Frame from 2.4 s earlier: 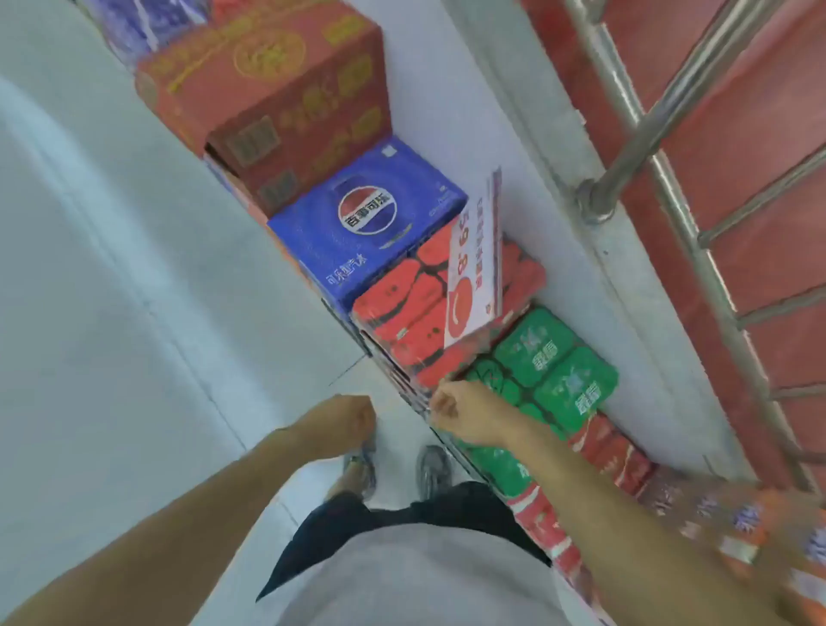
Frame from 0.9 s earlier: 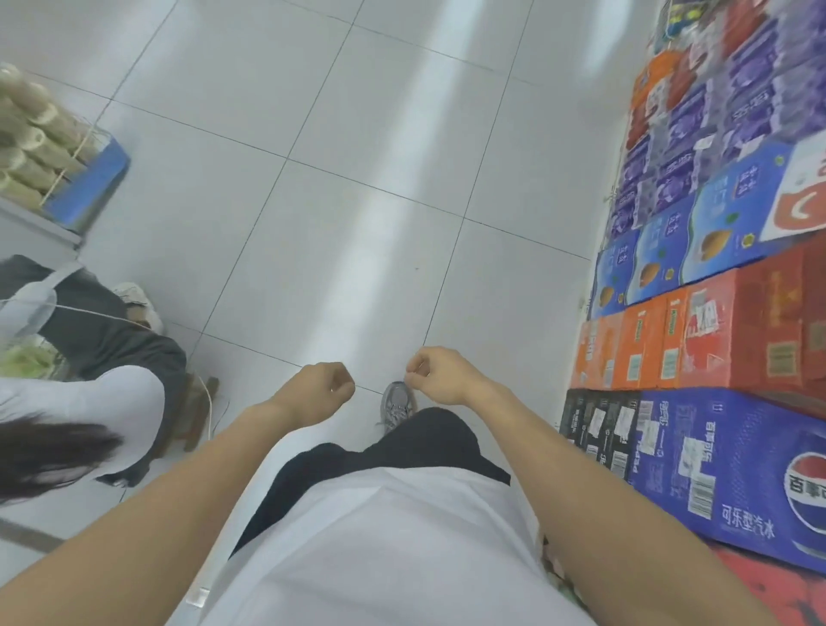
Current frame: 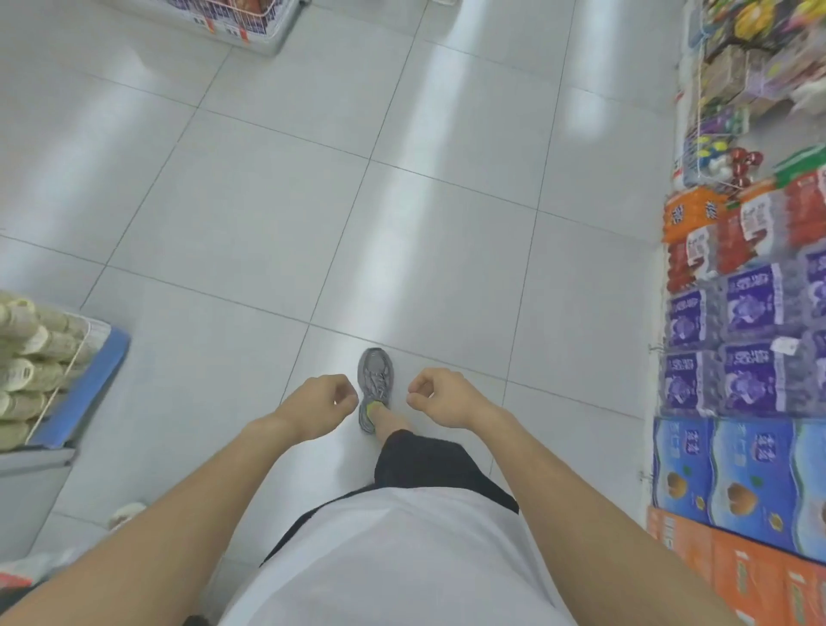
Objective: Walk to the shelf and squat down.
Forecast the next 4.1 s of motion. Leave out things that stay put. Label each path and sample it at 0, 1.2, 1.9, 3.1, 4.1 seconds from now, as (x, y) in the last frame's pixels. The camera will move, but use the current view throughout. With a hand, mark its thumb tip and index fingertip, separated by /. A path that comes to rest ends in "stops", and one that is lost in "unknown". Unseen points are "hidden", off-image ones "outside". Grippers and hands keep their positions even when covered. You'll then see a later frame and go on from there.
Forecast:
left hand: (352, 397)/(351, 405) outside outside outside outside
right hand: (409, 397)/(412, 395) outside outside outside outside

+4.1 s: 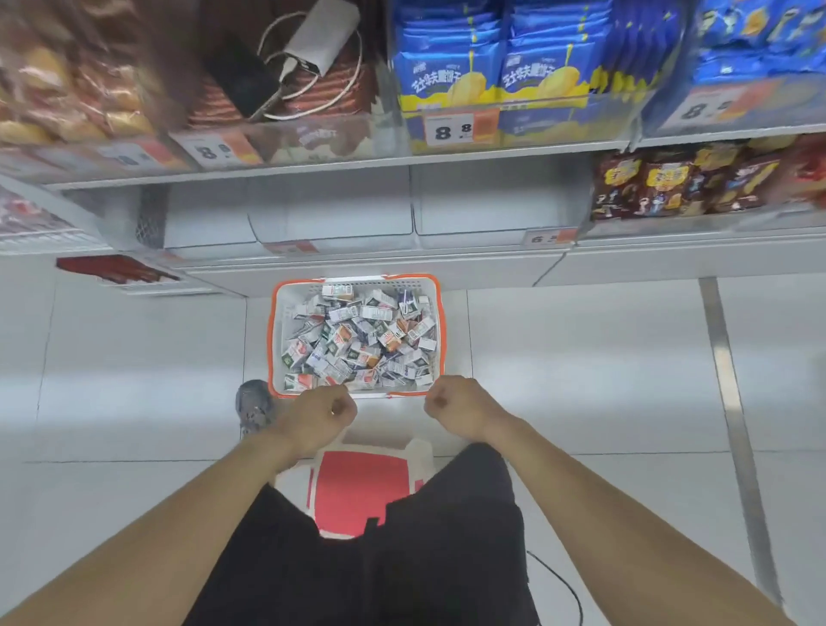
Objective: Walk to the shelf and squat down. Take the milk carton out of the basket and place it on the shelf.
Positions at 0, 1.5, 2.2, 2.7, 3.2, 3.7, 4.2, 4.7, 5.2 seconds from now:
white and orange drink carton: hidden (325, 331) (303, 270) (314, 271) (295, 292) (345, 267) (352, 257) (347, 254) (339, 274)
white and purple drink carton: hidden (356, 332) (362, 269) (330, 267) (313, 295) (388, 273) (437, 161) (444, 143) hidden
left hand: (353, 408)/(353, 418) (327, 319)/(314, 319) (293, 273)/(314, 271) (320, 282)/(323, 256) (307, 303)/(326, 281) (349, 263)/(365, 260) (361, 269)/(352, 244) (357, 268)/(346, 244) (352, 288)/(339, 267)
right hand: (433, 403)/(433, 412) (358, 336)/(376, 331) (369, 275)/(368, 266) (322, 289)/(343, 276) (337, 276)/(340, 241) (407, 275)/(411, 260) (445, 157)/(455, 143) (443, 148)/(450, 129) (372, 295)/(359, 268)

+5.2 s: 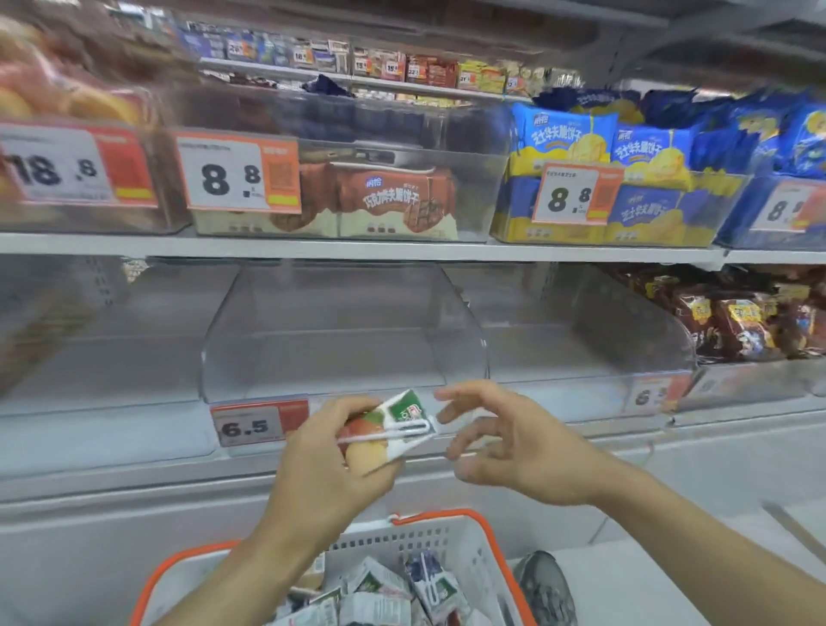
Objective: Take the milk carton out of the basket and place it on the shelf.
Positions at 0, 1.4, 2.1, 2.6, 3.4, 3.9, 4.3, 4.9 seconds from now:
white and orange drink carton: (385, 432) (270, 323) stops
white and orange drink carton: hidden hidden outside (302, 625) (300, 572) (310, 527) (249, 549) outside
white and pink peach drink carton: hidden hidden (348, 595) (356, 599) (378, 527) (361, 468) (317, 458) (120, 424)
left hand: (406, 469)/(390, 409) (260, 425)/(200, 383) outside/(316, 614) outside/(282, 612) (294, 564)/(284, 548) (308, 510)/(302, 470) (295, 488)/(318, 487) (15, 541)/(40, 480)
right hand: (458, 472)/(435, 406) (276, 316)/(283, 297) (373, 613)/(372, 589) outside/(368, 603) (381, 529)/(392, 515) (376, 471)/(373, 455) (328, 457)/(331, 442) (143, 431)/(157, 394)

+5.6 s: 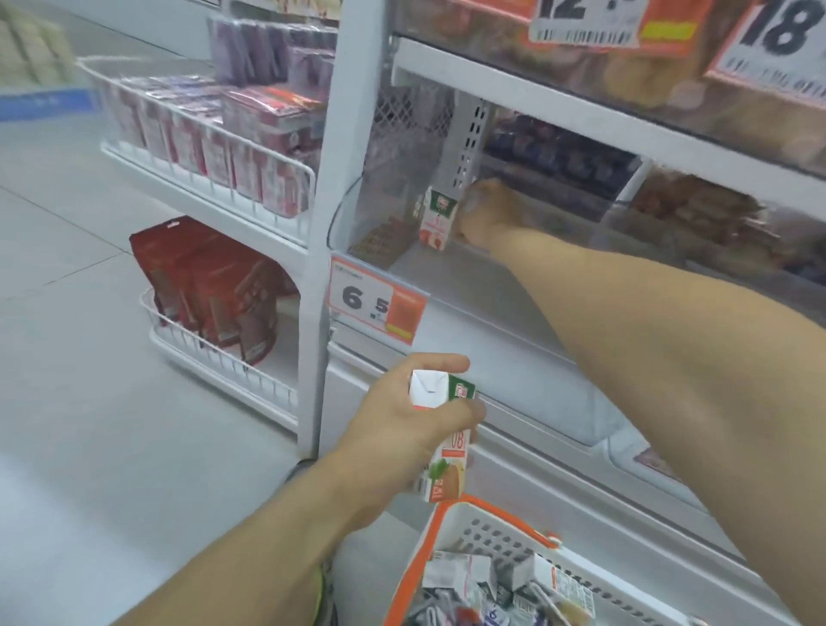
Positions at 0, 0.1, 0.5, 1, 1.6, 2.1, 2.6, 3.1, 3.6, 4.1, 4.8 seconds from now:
white and orange drink carton: (441, 435) (444, 440) (566, 558) outside (793, 345) (650, 324) stops
white and purple drink carton: outside outside outside outside outside outside outside outside outside outside (684, 606)
left hand: (477, 411)/(471, 365) (484, 413)/(476, 374) (640, 533)/(615, 471) outside/(713, 506) (700, 478)/(685, 374) (669, 454)/(670, 370) (645, 497)/(676, 427) outside outside outside outside/(694, 584)
right hand: (456, 216)/(468, 201) (481, 219)/(476, 207) (661, 575)/(640, 505) outside/(719, 579) outside (665, 320)/(683, 296) outside outside outside outside outside

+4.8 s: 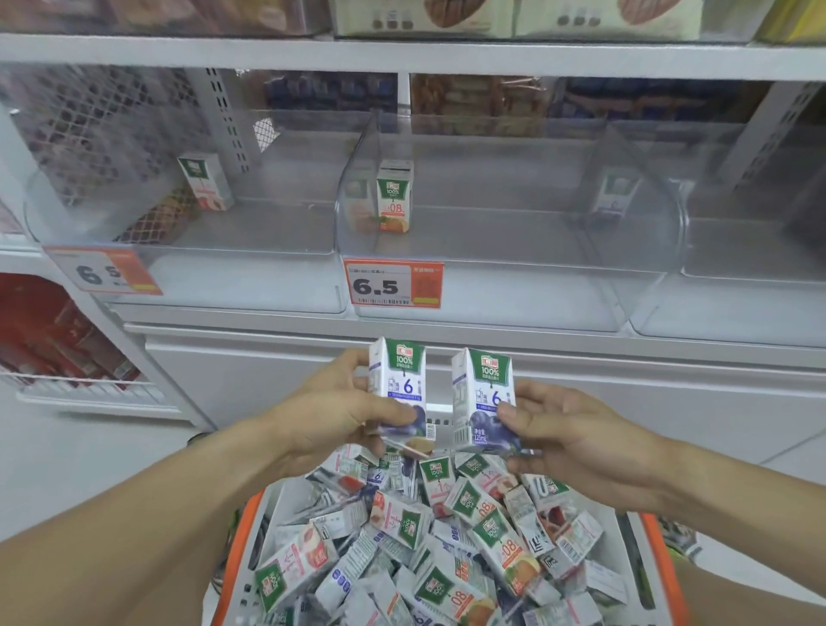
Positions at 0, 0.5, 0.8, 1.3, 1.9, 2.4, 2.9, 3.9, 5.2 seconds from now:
white and purple drink carton: (398, 387) (409, 379) (414, 385) (460, 436) (787, 240) (657, 193) (633, 187) hidden hidden
white and purple drink carton: (485, 399) (453, 393) (454, 402) (500, 464) outside (699, 194) (649, 214) hidden (632, 214)
white and orange drink carton: (474, 503) (474, 503) (474, 503) (474, 503) (474, 503) hidden hidden (471, 499) (427, 421)
left hand: (415, 426)/(399, 370) (463, 413)/(458, 384) (469, 445)/(459, 388) (483, 497)/(480, 422) (631, 314)/(626, 251) (708, 285)/(684, 169) (717, 279)/(699, 158) (486, 497)/(484, 469) (435, 376)/(440, 381)
right hand: (497, 421)/(475, 399) (468, 399)/(439, 392) (469, 411)/(457, 421) (500, 476)/(466, 416) (795, 335)/outside (684, 222)/(669, 180) (634, 234)/(642, 209) (537, 434)/(541, 426) (555, 381)/(545, 341)

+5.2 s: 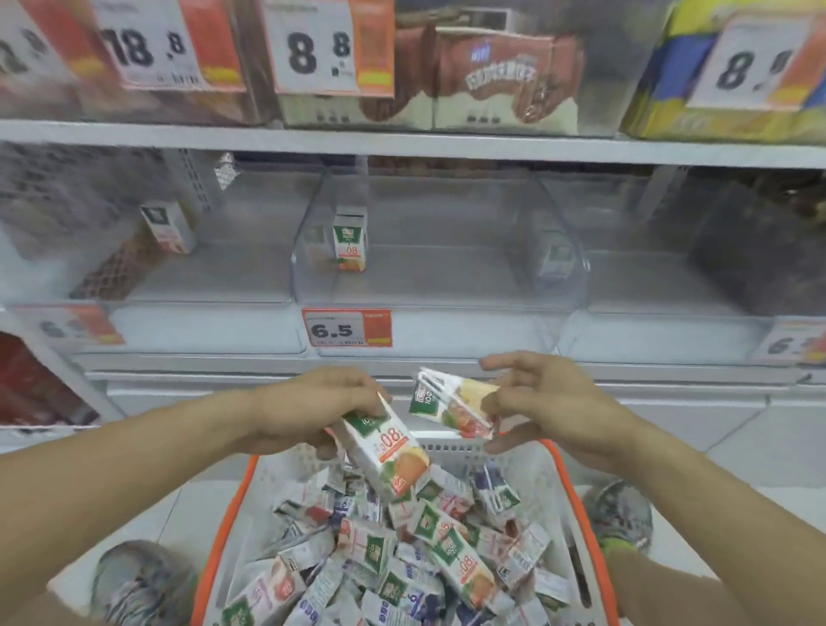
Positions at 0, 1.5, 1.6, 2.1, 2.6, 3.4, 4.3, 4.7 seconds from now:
white and orange drink carton: (383, 448) (375, 418) (379, 413) (418, 362) (387, 381) (342, 236) (332, 267) (327, 267)
white and orange drink carton: (456, 403) (342, 442) (346, 434) (384, 347) (385, 351) (355, 213) (332, 227) (327, 232)
left hand: (383, 410)/(388, 414) (367, 401)/(387, 395) (383, 399)/(380, 394) (417, 372)/(403, 368) (396, 405)/(402, 334) (338, 321)/(294, 241) (340, 327)/(295, 247) (348, 342)/(351, 331)
right hand: (482, 410)/(475, 374) (394, 458)/(354, 390) (387, 447)/(352, 395) (402, 403)/(405, 350) (402, 412)/(378, 320) (352, 253)/(352, 202) (333, 258)/(338, 219) (414, 474)/(419, 454)

